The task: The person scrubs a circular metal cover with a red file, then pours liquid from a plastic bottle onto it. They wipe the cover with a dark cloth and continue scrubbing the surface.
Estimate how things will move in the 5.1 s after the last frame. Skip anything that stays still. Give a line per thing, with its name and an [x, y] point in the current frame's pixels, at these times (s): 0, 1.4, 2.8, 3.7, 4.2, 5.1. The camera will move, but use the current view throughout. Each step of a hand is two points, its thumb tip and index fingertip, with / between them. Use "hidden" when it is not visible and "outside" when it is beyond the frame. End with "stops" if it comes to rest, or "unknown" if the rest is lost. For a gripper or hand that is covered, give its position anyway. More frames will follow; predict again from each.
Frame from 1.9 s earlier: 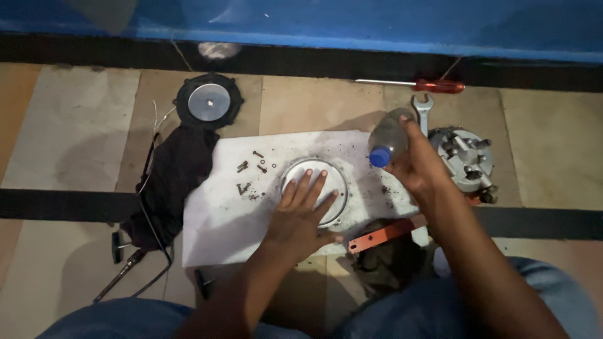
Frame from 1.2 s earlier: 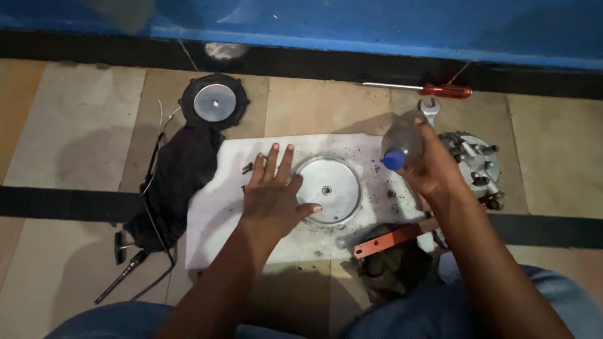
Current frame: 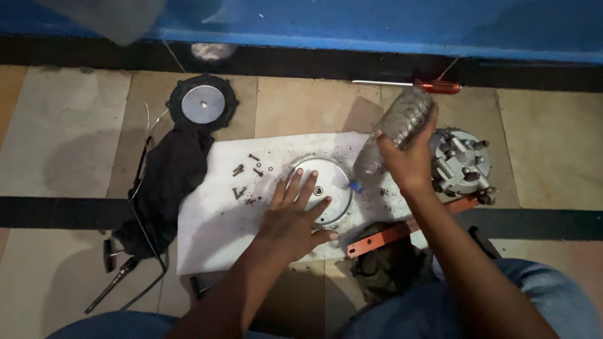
round silver metal cover: [318, 190] [318, 190] [321, 194] [324, 198] [324, 177] [327, 192]
plastic bottle with blue cap: [395, 135] [399, 133] [597, 168] [563, 146] stops
left hand: [340, 237]/[332, 196] [324, 210]/[294, 211] [291, 181]/[291, 171] [299, 175]/[302, 168] [299, 154]/[299, 144] [302, 163]/[305, 154]
right hand: [384, 140]/[435, 106] [391, 134]/[445, 105] [597, 147]/[562, 149] [584, 170]/[536, 161] [367, 178]/[369, 161] [352, 201]/[374, 159]

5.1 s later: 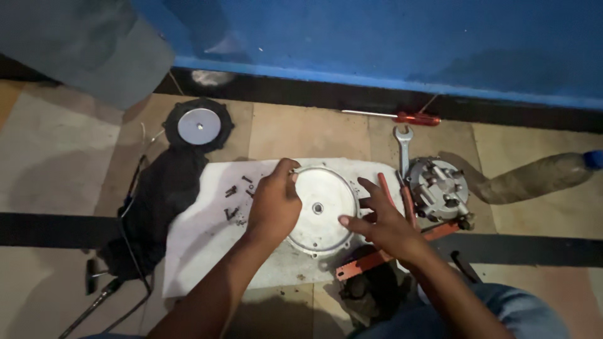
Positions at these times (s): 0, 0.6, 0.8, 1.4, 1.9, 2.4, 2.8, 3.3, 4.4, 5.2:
round silver metal cover: [318, 208] [322, 219] [323, 215] [326, 220] [324, 219] [306, 201] [327, 226] [320, 214] [330, 227] [309, 179]
left hand: [293, 178]/[296, 170] [305, 176]/[308, 177] [306, 174]/[309, 174] [311, 178]/[315, 181] [309, 177]/[310, 179] [289, 161]/[290, 160] [320, 186]/[323, 186] [309, 173]/[309, 172] [330, 190]/[329, 191] [299, 177]/[307, 158]
right hand: [341, 217]/[363, 176] [301, 241]/[332, 171] [339, 210]/[384, 142] [348, 211]/[396, 148] [337, 227]/[376, 158] [316, 230]/[353, 166] [317, 222]/[336, 172] [327, 222]/[354, 164] [315, 255]/[336, 164] [388, 173]/[414, 138]

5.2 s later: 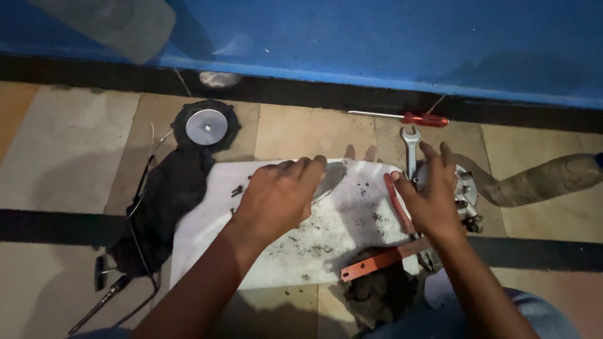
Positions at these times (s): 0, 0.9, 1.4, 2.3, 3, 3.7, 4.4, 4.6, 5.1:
round silver metal cover: [318, 184] [345, 184] [341, 195] [304, 171] [301, 176] [302, 184] [305, 187] stops
dark olive cloth: [379, 286] [379, 286] [379, 286] [390, 288] [394, 272] [393, 231] [392, 234] [396, 230] [442, 213]
flat red file blade: [403, 251] [403, 251] [403, 251] [397, 249] [463, 252] stops
left hand: [309, 182]/[317, 163] [343, 192]/[364, 175] [341, 201]/[358, 187] [275, 136]/[274, 136] [272, 143]/[272, 143] [278, 147]/[277, 147] [284, 151]/[282, 152] [287, 151]/[286, 153] [288, 154]/[285, 154]
right hand: [397, 179]/[423, 145] [399, 175]/[425, 141] [396, 178]/[410, 152] [402, 272]/[384, 261] [418, 216]/[421, 208] [412, 218]/[406, 216] [361, 226]/[370, 201] [369, 202]/[370, 196] [459, 158]/[465, 166]

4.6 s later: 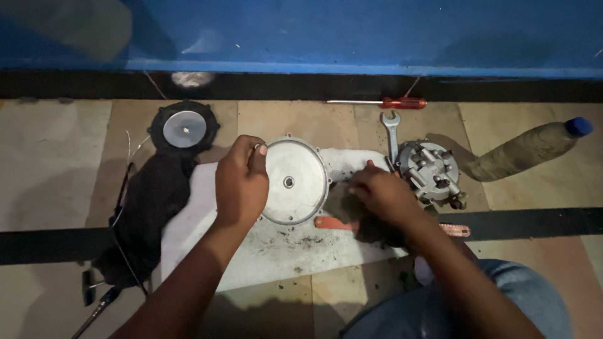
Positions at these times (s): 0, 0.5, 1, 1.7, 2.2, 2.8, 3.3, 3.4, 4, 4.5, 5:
round silver metal cover: [288, 182] [289, 184] [304, 189] [324, 201] [317, 189] [329, 218] [323, 204] [319, 203] [330, 217] [328, 221] [313, 191]
dark olive cloth: [369, 213] [411, 193] [374, 198] [371, 206] [373, 201] [387, 214] [378, 211] [379, 214] [386, 226] [362, 232] [360, 224]
left hand: [264, 147]/[263, 148] [265, 149]/[263, 150] [275, 157]/[272, 158] [305, 171]/[304, 165] [292, 155]/[294, 152] [318, 174]/[319, 180] [307, 161]/[308, 166] [299, 157]/[303, 162] [323, 179]/[321, 183] [325, 169]/[323, 173] [287, 140]/[293, 150]
right hand: [353, 191]/[353, 184] [434, 139]/[441, 147] [336, 194]/[339, 188] [353, 173]/[359, 168] [345, 200]/[359, 157] [312, 221]/[343, 146] [349, 204]/[360, 144] [338, 222]/[353, 152] [306, 226]/[350, 152] [342, 181]/[341, 176] [351, 189]/[349, 179]

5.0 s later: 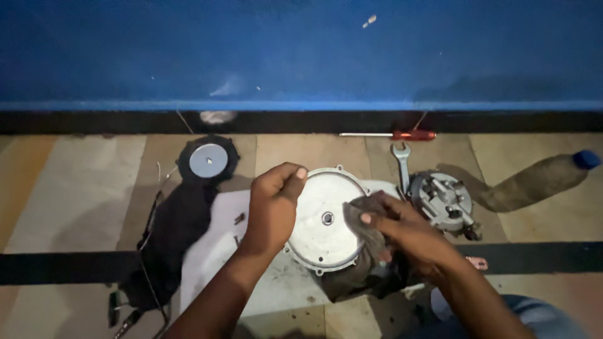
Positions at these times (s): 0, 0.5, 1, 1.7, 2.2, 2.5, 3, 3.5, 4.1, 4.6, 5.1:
round silver metal cover: [328, 218] [323, 191] [340, 198] [338, 206] [329, 209] [332, 211] [370, 222] [334, 188] [315, 179] [320, 178] [313, 179]
plastic bottle with blue cap: [540, 183] [540, 183] [540, 183] [540, 183] [540, 183] [540, 183] [540, 183] [540, 183] [540, 183] [543, 175] [515, 147]
dark olive cloth: [372, 250] [371, 247] [388, 250] [380, 243] [392, 245] [400, 244] [405, 242] [377, 242] [394, 244] [390, 239] [390, 239]
left hand: [304, 172]/[309, 180] [280, 162]/[284, 168] [310, 180]/[305, 181] [300, 183]/[306, 187] [300, 182]/[306, 185] [308, 186]/[311, 190] [337, 200]/[341, 218] [290, 174]/[300, 180] [271, 176]/[283, 173] [299, 195]/[293, 176] [301, 204]/[293, 169]
right hand: [364, 216]/[362, 207] [372, 198]/[369, 199] [353, 224]/[354, 214] [342, 262]/[324, 239] [351, 265]/[330, 246] [336, 261]/[328, 246] [360, 225]/[365, 213] [352, 244]/[344, 223] [434, 232]/[413, 213] [516, 176]/[537, 159] [498, 153]/[516, 143]

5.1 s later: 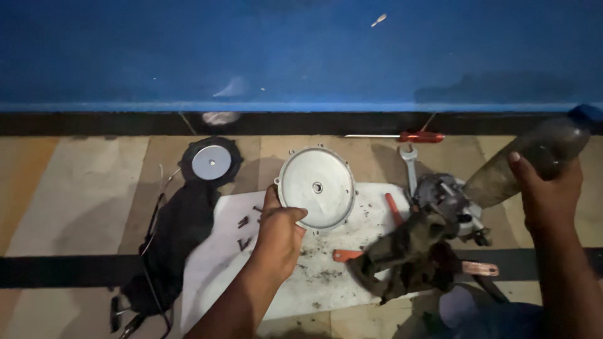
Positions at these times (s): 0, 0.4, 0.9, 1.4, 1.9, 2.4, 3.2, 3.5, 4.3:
round silver metal cover: [317, 188] [311, 190] [301, 189] [298, 185] [291, 183] [288, 175] [302, 188] [298, 196] [305, 195]
plastic bottle with blue cap: [529, 158] [497, 185] [369, 213] [366, 218] [366, 218] [359, 243] [370, 264] [395, 219] [383, 199]
left hand: [304, 214]/[296, 178] [296, 207]/[291, 176] [285, 199]/[283, 181] [279, 195]/[275, 175] [273, 194]/[269, 172] [269, 187]/[268, 167] [276, 192]/[276, 176] [269, 192]/[278, 184] [274, 186]/[283, 182]
right hand: [509, 162]/[527, 152] [482, 180]/[469, 165] [365, 230]/[373, 188] [411, 257]/[408, 191] [399, 254]/[393, 179] [345, 255]/[341, 227] [344, 257]/[364, 260] [386, 229]/[389, 205] [398, 204]/[423, 150]

